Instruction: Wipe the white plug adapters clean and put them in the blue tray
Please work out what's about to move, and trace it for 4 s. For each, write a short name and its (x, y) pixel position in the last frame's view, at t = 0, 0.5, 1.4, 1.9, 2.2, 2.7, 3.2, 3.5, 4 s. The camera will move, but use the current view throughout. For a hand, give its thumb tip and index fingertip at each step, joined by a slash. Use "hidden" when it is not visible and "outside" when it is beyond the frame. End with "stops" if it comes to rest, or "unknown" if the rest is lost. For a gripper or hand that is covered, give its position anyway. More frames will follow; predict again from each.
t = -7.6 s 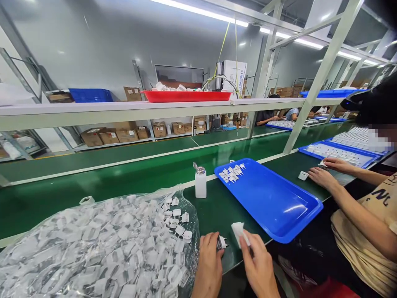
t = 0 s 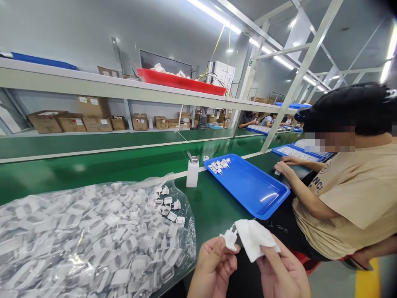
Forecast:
white wiping cloth: (254, 238) (255, 240) (263, 232) (284, 232) (273, 239) (231, 246) (223, 198) (222, 200) (221, 201)
white plug adapter: (230, 239) (239, 239) (238, 225) (247, 193) (246, 197) stops
white plug adapter: hidden hidden hidden hidden hidden hidden (208, 218) (215, 223) (216, 225)
left hand: (224, 237)/(233, 248) (251, 249)/(237, 234) (241, 229)/(237, 217) (256, 191)/(251, 186) (244, 206)/(244, 193) (179, 224)/(185, 221) (199, 217)/(209, 216) (208, 209)/(213, 204) (213, 230)/(221, 212)
right hand: (264, 242)/(258, 228) (255, 243)/(245, 232) (267, 229)/(261, 231) (285, 219)/(272, 228) (272, 229)/(262, 238) (229, 234)/(229, 254) (225, 194)/(220, 200) (226, 196)/(222, 202) (223, 198)/(221, 203)

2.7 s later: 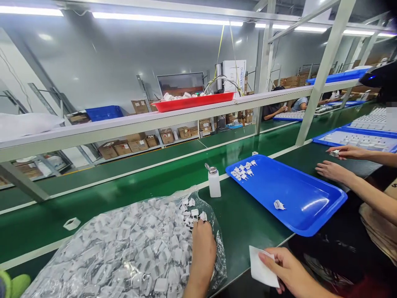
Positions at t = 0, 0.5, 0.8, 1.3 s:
white wiping cloth: (263, 266) (249, 208) stops
white plug adapter: hidden (235, 231) (243, 236) (245, 238)
left hand: (207, 236)/(212, 233) (225, 230)/(237, 228) (234, 221)/(239, 215) (243, 244)/(248, 225)
right hand: (259, 252)/(262, 274) (250, 204)/(246, 211) (251, 207)/(248, 213) (249, 208)/(248, 214)

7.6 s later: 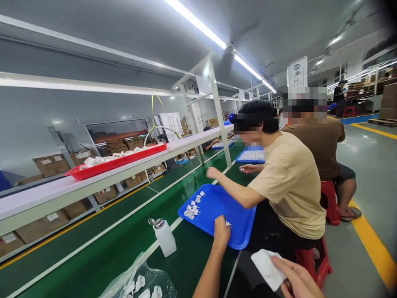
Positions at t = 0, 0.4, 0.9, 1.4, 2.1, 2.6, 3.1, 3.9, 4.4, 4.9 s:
white wiping cloth: (268, 267) (235, 253) (210, 245) (213, 225) (213, 222) (215, 217) (224, 222) hidden hidden hidden
white plug adapter: hidden hidden hidden hidden hidden hidden hidden hidden (185, 279) outside
white dispenser bottle with metal cap: (165, 238) (165, 238) (169, 231) (191, 215) (189, 207) (193, 215) (173, 227) (175, 230) stops
left hand: (232, 220)/(227, 214) (182, 246)/(171, 247) (172, 224)/(167, 225) (187, 220)/(193, 206) (182, 213)/(195, 199) (190, 218)/(194, 207) (177, 218)/(172, 217) (171, 286)/(169, 280) (187, 284)/(188, 269) outside/(194, 287)
right hand: (267, 252)/(270, 278) (235, 250)/(239, 264) (210, 238)/(207, 245) (214, 219)/(209, 221) (215, 215)/(208, 216) (216, 212)/(210, 215) (226, 220)/(221, 221) unknown

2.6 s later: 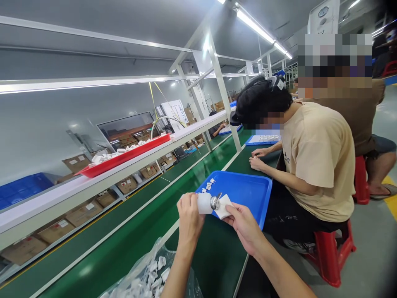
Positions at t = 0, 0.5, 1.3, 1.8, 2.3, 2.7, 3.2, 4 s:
white wiping cloth: (223, 207) (234, 211) hidden hidden hidden (223, 282) (221, 283) (226, 287)
white plug adapter: hidden hidden hidden (198, 263) (219, 278) hidden hidden (219, 275)
white dispenser bottle with metal cap: (201, 204) (184, 214) (186, 216) stops
left hand: (198, 207)/(201, 196) (187, 206)/(182, 205) (187, 267)/(185, 261) (200, 268)/(200, 253) (218, 288)/(208, 267) outside/(212, 273) outside/(215, 273) outside/(212, 270)
right hand: (224, 202)/(218, 204) (235, 209)/(230, 210) unknown

